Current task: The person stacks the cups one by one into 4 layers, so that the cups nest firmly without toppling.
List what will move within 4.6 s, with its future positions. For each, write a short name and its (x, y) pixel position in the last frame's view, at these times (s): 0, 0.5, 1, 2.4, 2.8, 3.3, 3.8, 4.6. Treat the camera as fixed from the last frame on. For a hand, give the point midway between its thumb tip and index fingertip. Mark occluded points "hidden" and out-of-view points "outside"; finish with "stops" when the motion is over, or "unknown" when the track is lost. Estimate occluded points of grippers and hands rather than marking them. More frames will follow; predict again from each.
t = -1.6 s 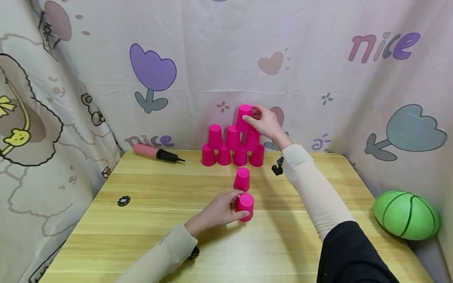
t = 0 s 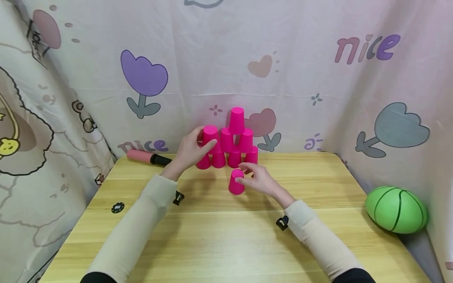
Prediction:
pink plastic cup: (210, 139) (215, 123) stops
pink plastic cup: (236, 182) (237, 182) (236, 182) (236, 181) (236, 181) (236, 181) (236, 180) (232, 115)
left hand: (208, 136) (211, 119) (214, 116) (190, 131) (192, 146) (196, 149) stops
right hand: (233, 174) (233, 176) (233, 176) (233, 176) (233, 176) (233, 176) (230, 177) (226, 108)

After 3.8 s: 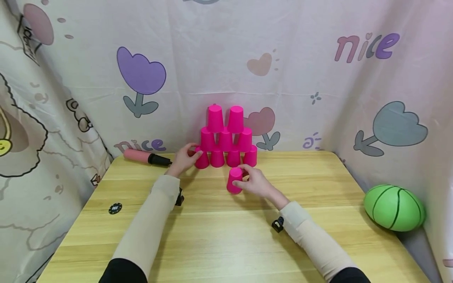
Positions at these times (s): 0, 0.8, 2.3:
pink plastic cup: (235, 180) (232, 114) (226, 96)
right hand: (230, 176) (225, 107) (220, 88)

